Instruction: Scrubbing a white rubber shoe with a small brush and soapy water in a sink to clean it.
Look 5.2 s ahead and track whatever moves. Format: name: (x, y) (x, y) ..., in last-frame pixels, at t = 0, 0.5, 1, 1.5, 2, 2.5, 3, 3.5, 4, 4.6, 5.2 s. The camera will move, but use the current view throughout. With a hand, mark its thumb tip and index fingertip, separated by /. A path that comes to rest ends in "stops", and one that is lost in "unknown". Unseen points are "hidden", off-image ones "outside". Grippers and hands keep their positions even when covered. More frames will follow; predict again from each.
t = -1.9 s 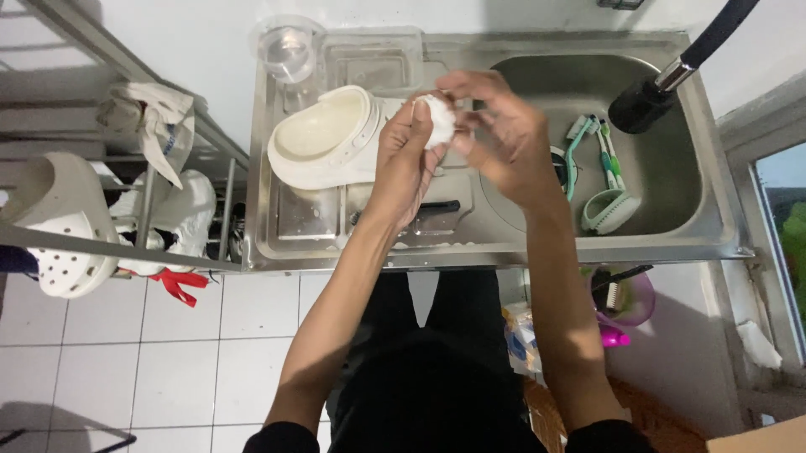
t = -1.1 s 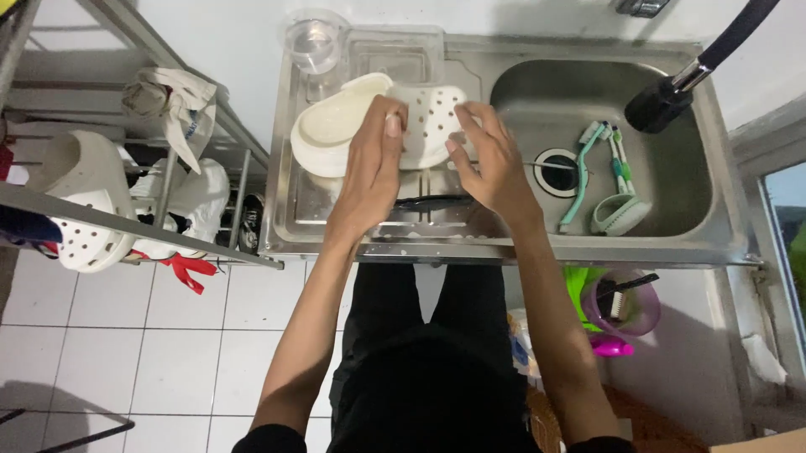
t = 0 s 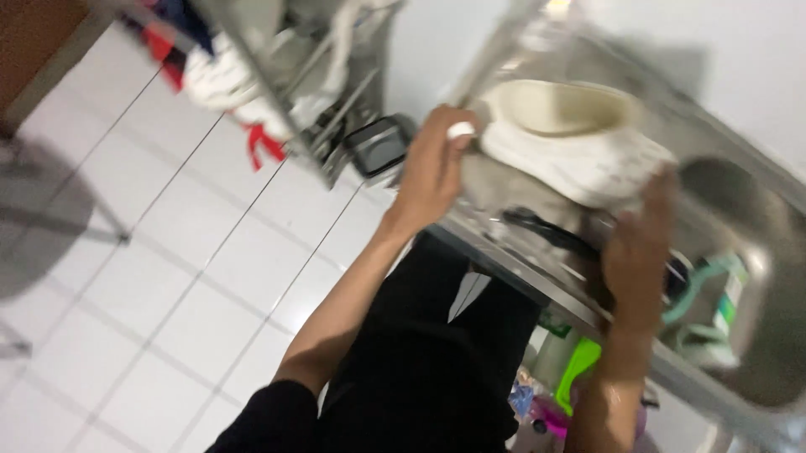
white rubber clog: (573, 141) (567, 140) (554, 133) (532, 122) (543, 133) (576, 125) (611, 153) (623, 163) (628, 176) (667, 199) (660, 185)
small black brush: (554, 234) (554, 234) (554, 234) (554, 234) (554, 234) (554, 234) (554, 234) (554, 234) (620, 245) (674, 199) (641, 190)
small white cotton wad: (461, 131) (356, 127) (373, 148) (370, 157) hidden hidden hidden hidden hidden hidden hidden
gray trash bin swing lid: (378, 147) (378, 147) (378, 147) (378, 147) (370, 130) (403, 111) hidden hidden hidden hidden hidden
left hand: (460, 133)/(480, 128) (352, 129)/(373, 127) (370, 148)/(376, 144) (372, 158)/(373, 157) (380, 174)/(379, 170) (377, 142)/(379, 139) (540, 110)/(541, 100) (574, 133)/(565, 112) (608, 202)/(578, 159) (656, 218)/(709, 147) (647, 197)/(696, 143)
right hand: (628, 217)/(653, 172) (619, 207)/(641, 176) (607, 202)/(628, 182) (563, 171)/(597, 148) (574, 183)/(601, 165) (624, 195)/(649, 156) (629, 216)/(667, 182) (588, 259)/(597, 236) (649, 271)/(634, 251) (696, 222)/(711, 197) (659, 205)/(679, 185)

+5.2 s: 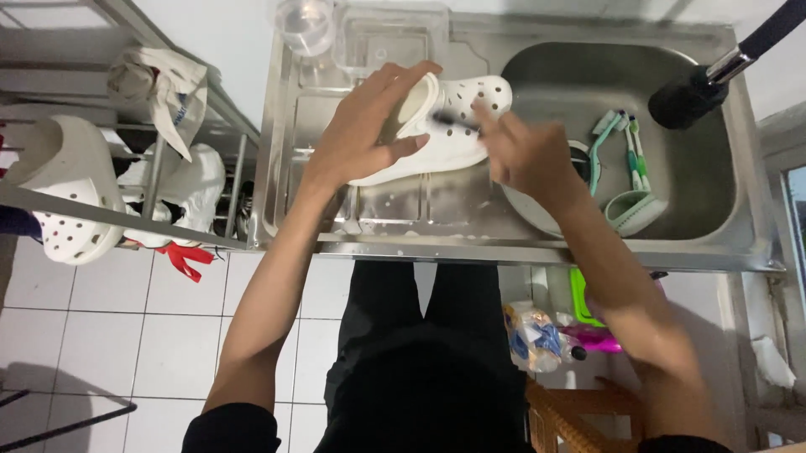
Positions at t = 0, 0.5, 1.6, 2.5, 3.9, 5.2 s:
small black brush: (469, 123) (470, 121) (475, 109) (475, 118) (488, 96) (452, 145)
left hand: (433, 140)/(438, 72) (419, 148)/(432, 70) (431, 145)/(434, 70) (433, 131)/(432, 66) (440, 135)/(432, 68) (414, 170)/(406, 69)
right hand: (478, 131)/(477, 106) (483, 119)/(470, 101) (494, 122)/(479, 94) (492, 114)/(483, 103) (502, 106)/(491, 76) (452, 155)/(462, 127)

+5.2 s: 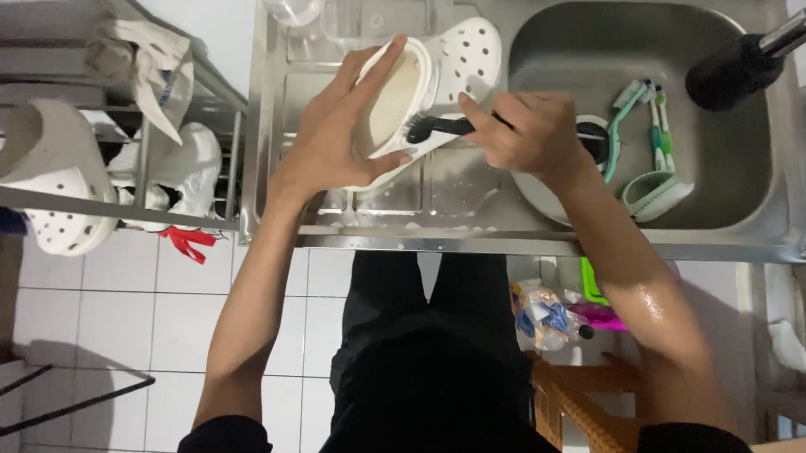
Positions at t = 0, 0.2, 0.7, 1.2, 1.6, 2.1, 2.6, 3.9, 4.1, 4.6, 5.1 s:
white rubber clog: (419, 101) (417, 102) (425, 100) (425, 105) (429, 105) (429, 105) (424, 101) (435, 114) stops
small black brush: (456, 126) (499, 94) (501, 79) (475, 102) (471, 114) (489, 101) (479, 137) (432, 168) (417, 165) (443, 143) (427, 164)
left hand: (413, 160)/(399, 44) (403, 162)/(395, 45) (405, 163)/(401, 45) (408, 164)/(402, 47) (411, 165)/(403, 48) (410, 165)/(403, 48) (411, 200)/(376, 74) (432, 202)/(384, 126) (427, 206)/(385, 127) (430, 211)/(391, 129) (423, 210)/(389, 130)
right hand: (456, 139)/(467, 107) (500, 104)/(504, 88) (501, 91)/(506, 65) (488, 109)/(484, 79) (490, 116)/(485, 91) (505, 96)/(504, 84) (500, 135)/(491, 118) (473, 163)/(454, 145) (460, 179)/(432, 150) (479, 196)/(455, 150) (480, 182)/(453, 149)

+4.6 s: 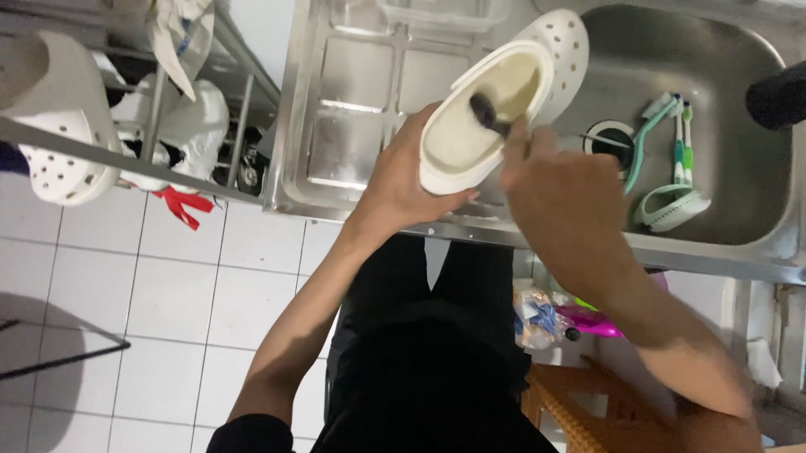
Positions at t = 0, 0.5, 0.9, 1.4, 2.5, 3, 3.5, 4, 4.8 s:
white rubber clog: (504, 101) (499, 100) (500, 103) (503, 95) (488, 152) (507, 116) (496, 91) (457, 86) (455, 91)
small black brush: (499, 126) (482, 145) (480, 130) (500, 125) (616, 170) (619, 84) (629, 156) (546, 117) (500, 179)
left hand: (477, 194)/(448, 104) (469, 192)/(446, 104) (469, 196)/(448, 105) (477, 205)/(445, 101) (434, 129)/(431, 145) (498, 170)/(542, 52) (461, 119)/(506, 46) (446, 107)/(438, 30) (464, 100)/(457, 79)
right hand: (527, 184)/(509, 135) (536, 169)/(513, 132) (489, 176)/(496, 123) (519, 172)/(507, 136) (609, 187)/(607, 166) (619, 125)/(612, 93) (620, 175)/(629, 146) (547, 147)/(561, 105) (501, 189)/(500, 158)

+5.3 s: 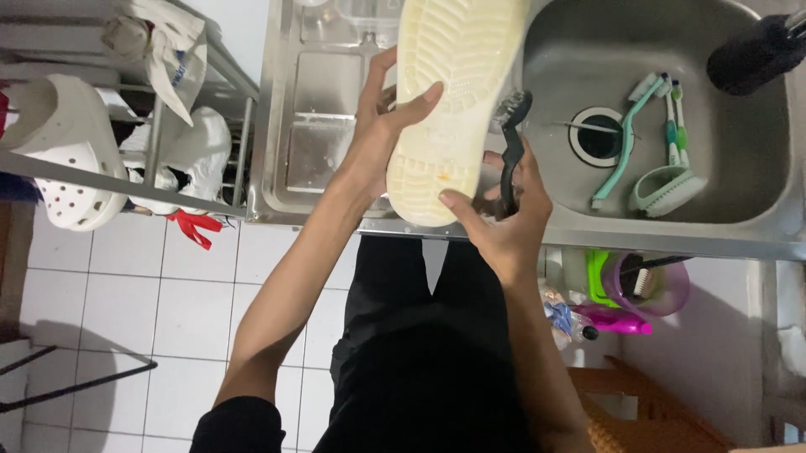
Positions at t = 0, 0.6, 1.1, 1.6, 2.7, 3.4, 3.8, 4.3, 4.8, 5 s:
white rubber clog: (453, 101) (483, 114) (482, 122) (498, 138) (489, 136) (488, 124) (489, 129) (494, 129) (497, 144) (489, 132)
small black brush: (511, 154) (530, 178) (558, 112) (572, 129) (584, 135) (557, 127) (574, 111) (531, 151) (534, 170) (540, 129)
left hand: (438, 98)/(413, 54) (461, 151)/(460, 76) (493, 109)/(496, 40) (508, 147)/(529, 59) (483, 157)/(526, 56) (480, 144)/(513, 40) (486, 149)/(515, 42) (495, 151)/(522, 43) (495, 162)/(542, 65) (493, 150)/(531, 53)
right hand: (446, 192)/(511, 132) (535, 190)/(533, 151) (566, 163)/(570, 116) (560, 190)/(562, 151) (569, 180)/(592, 136) (569, 175)/(575, 134) (560, 150)/(579, 111) (527, 184)/(557, 142) (527, 207)/(558, 164) (525, 172)/(560, 132)

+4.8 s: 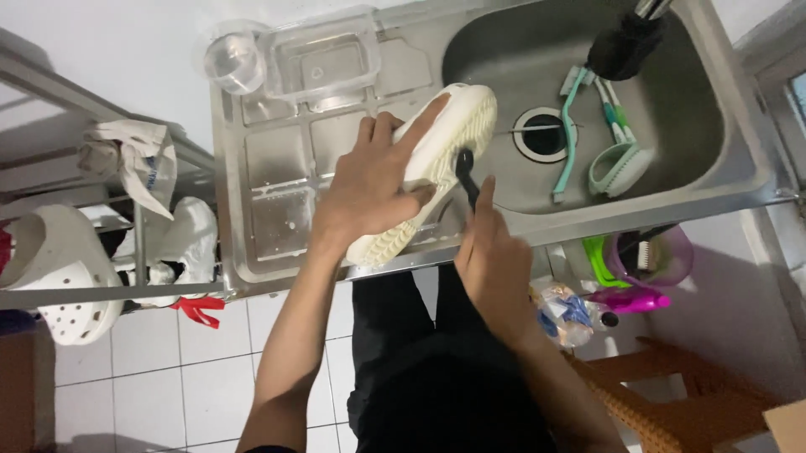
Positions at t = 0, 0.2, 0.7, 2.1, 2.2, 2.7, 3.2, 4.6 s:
white rubber clog: (426, 174) (415, 166) (407, 167) (394, 166) (396, 161) (391, 147) (359, 138) (360, 141)
small black brush: (471, 186) (462, 150) (451, 153) (467, 153) (465, 129) (451, 140) (441, 92) (438, 116)
left hand: (430, 190)/(443, 97) (422, 181)/(430, 89) (406, 181)/(436, 82) (395, 179)/(437, 86) (391, 177)/(429, 86) (385, 162)/(419, 65) (373, 138)/(375, 39) (363, 144)/(387, 51)
right hand: (477, 221)/(489, 176) (462, 191)/(479, 148) (462, 201)/(473, 155) (472, 186)/(479, 145) (470, 169)/(476, 127) (458, 170)/(465, 128) (451, 112)/(440, 76) (446, 135)/(436, 99)

